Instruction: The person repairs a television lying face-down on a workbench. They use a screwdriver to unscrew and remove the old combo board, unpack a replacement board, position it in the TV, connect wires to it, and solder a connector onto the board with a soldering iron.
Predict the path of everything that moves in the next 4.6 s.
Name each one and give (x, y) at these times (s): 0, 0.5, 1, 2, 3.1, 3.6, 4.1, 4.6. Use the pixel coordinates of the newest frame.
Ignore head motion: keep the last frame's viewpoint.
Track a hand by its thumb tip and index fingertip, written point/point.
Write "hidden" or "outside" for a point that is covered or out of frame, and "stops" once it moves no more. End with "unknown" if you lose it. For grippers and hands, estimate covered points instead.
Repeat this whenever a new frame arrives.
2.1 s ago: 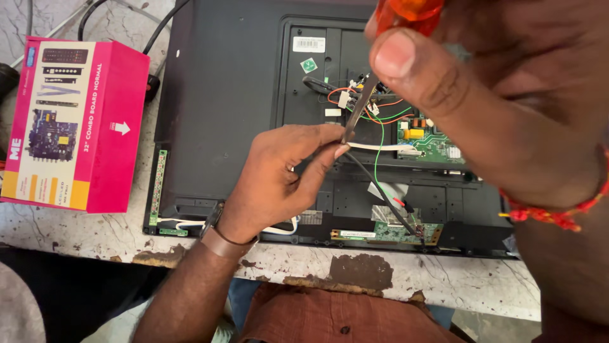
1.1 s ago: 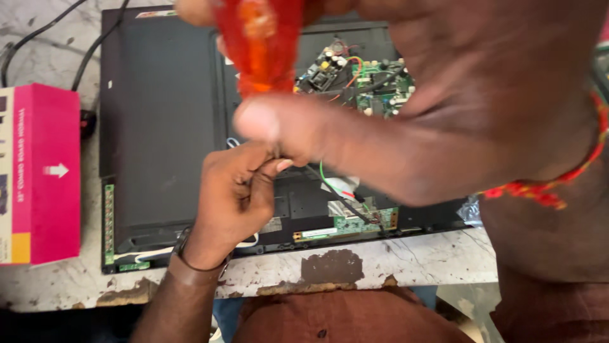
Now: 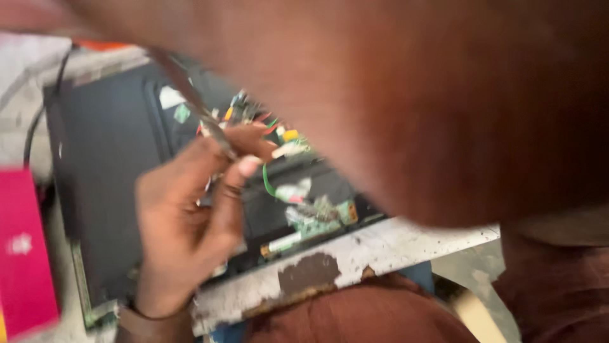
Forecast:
long screwdriver with orange handle: (171, 71) (451, 37) (450, 45) (475, 24) (492, 50) (499, 41) (523, 65) (533, 69)
left hand: (245, 169)/(241, 162) (417, 119)/(413, 111) (403, 124)/(400, 117) (405, 115)/(409, 111) (411, 129)/(398, 116) (415, 136)/(399, 111) (381, 158)/(373, 144) (344, 163)/(335, 160)
right hand: (223, 124)/(203, 74) (455, 70)/(446, 45) (450, 81)/(446, 54) (453, 45)/outside (410, 99)/(424, 61) (429, 90)/(443, 64) (513, 70)/(532, 36) (547, 53)/(547, 35)

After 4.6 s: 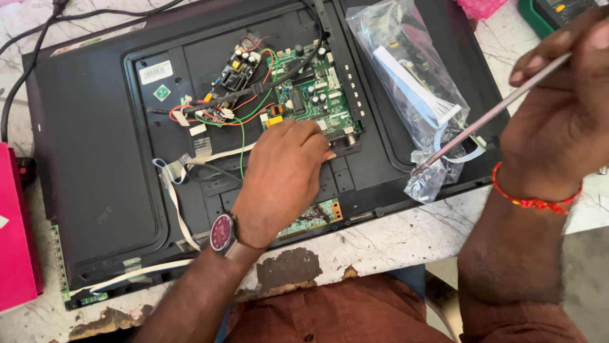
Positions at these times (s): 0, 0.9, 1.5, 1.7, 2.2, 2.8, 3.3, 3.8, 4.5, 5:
long screwdriver with orange handle: (552, 67) (361, 89) (359, 87) (360, 87) (361, 91) (392, 114) (423, 132) (408, 154) (529, 177) outside
black plastic bracket strip: (324, 150) (321, 150) (323, 150) (323, 150) (323, 153) (320, 155) (318, 158) (316, 189) (297, 255) (285, 247)
left hand: (332, 155)/(322, 152) (307, 156)/(310, 151) (299, 165)/(308, 150) (299, 158)/(305, 149) (301, 154)/(304, 148) (296, 154)/(293, 153) (293, 155)/(293, 149) (304, 189)/(313, 175) (287, 255)/(294, 238) (260, 115)/(273, 102)
right hand: (571, 48)/(575, 27) (370, 139)/(365, 132) (372, 135)/(375, 130) (372, 137)/(375, 133) (375, 140)/(377, 136) (387, 152)/(382, 145) (413, 159)/(410, 148) (402, 180)/(393, 166) (513, 210)/(498, 184) (490, 16)/(473, 17)

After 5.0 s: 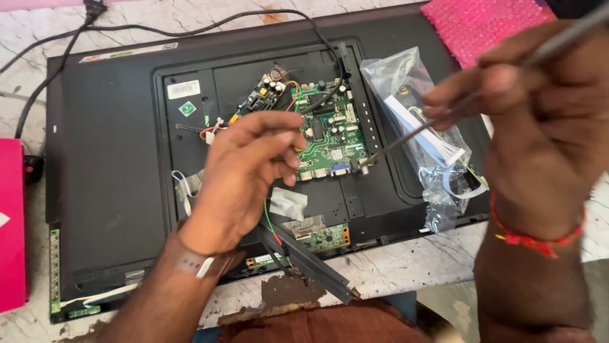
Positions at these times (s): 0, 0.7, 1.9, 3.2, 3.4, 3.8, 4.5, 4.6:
long screwdriver with orange handle: (542, 52) (359, 47) (356, 67) (320, 72) (339, 74) (344, 61) (351, 72) (357, 74)
left hand: (287, 136)/(299, 125) (327, 150)/(319, 144) (329, 142)/(332, 137) (323, 143)/(324, 142) (337, 144)/(326, 143) (324, 144)/(325, 144) (339, 155)/(316, 136) (335, 162)/(310, 128)
right hand: (504, 76)/(488, 75) (332, 71)/(328, 64) (321, 91)/(353, 86) (305, 125)/(322, 110) (316, 117)/(331, 112) (331, 122)/(317, 91) (334, 108)/(334, 85) (349, 102)/(351, 83)

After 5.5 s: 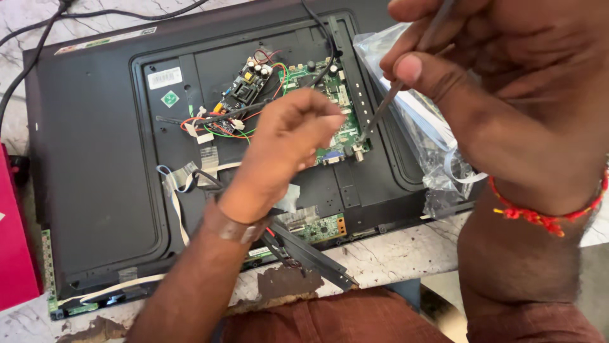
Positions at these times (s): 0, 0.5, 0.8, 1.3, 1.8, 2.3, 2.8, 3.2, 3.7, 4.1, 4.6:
long screwdriver with orange handle: (433, 29) (434, 32) (429, 35) (441, 36) (440, 45) (449, 19) (443, 36) (434, 43) (435, 48) (447, 43) (436, 43)
left hand: (342, 123)/(344, 118) (387, 124)/(378, 116) (383, 129)/(377, 117) (381, 130)/(377, 123) (401, 118)/(388, 118) (398, 111)/(382, 123) (396, 108)/(377, 118) (392, 117)/(379, 119) (384, 121)/(380, 121) (395, 128)/(391, 117) (398, 122)/(386, 115)
right hand: (404, 55)/(418, 27) (407, 64)/(421, 53) (403, 74)/(418, 68) (390, 88)/(415, 69) (396, 94)/(428, 85) (531, 26)/outside (414, 9)/outside (388, 98)/(402, 86) (384, 122)/(391, 67) (411, 98)/(409, 54) (396, 95)/(407, 57)

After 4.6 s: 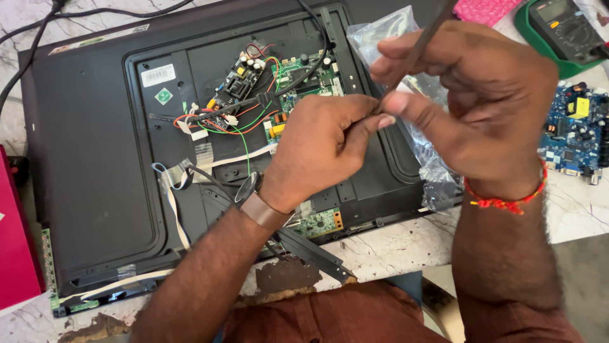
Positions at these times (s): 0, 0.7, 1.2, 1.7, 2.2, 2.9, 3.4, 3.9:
long screwdriver with orange handle: (428, 38) (524, 49) outside outside outside outside hidden hidden
left hand: (394, 119)/(382, 113) (361, 150)/(338, 141) (169, 33)/(188, 50) (311, 33)/(295, 29) (309, 24)/(300, 26) (303, 31)/(296, 34) (299, 31)/(291, 36) (296, 32)/(295, 32)
right hand: (389, 92)/(399, 53) (476, 71)/(519, 27) outside outside outside outside unknown

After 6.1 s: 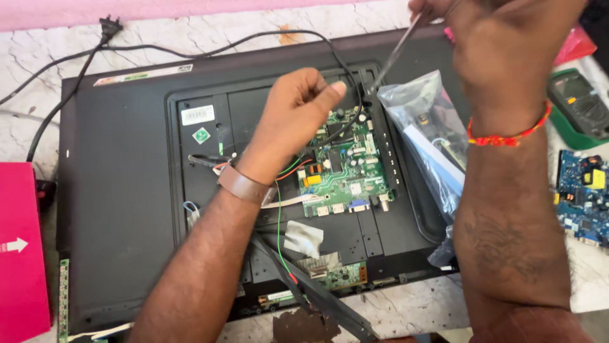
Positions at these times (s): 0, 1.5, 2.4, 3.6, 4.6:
long screwdriver with orange handle: hidden (423, 15) (398, 29) (414, 36) (380, 62)
left hand: (346, 88)/(325, 106) (370, 93)/(360, 75) (401, 66)/(380, 75) (405, 78)/(399, 76) (397, 77)/(370, 87)

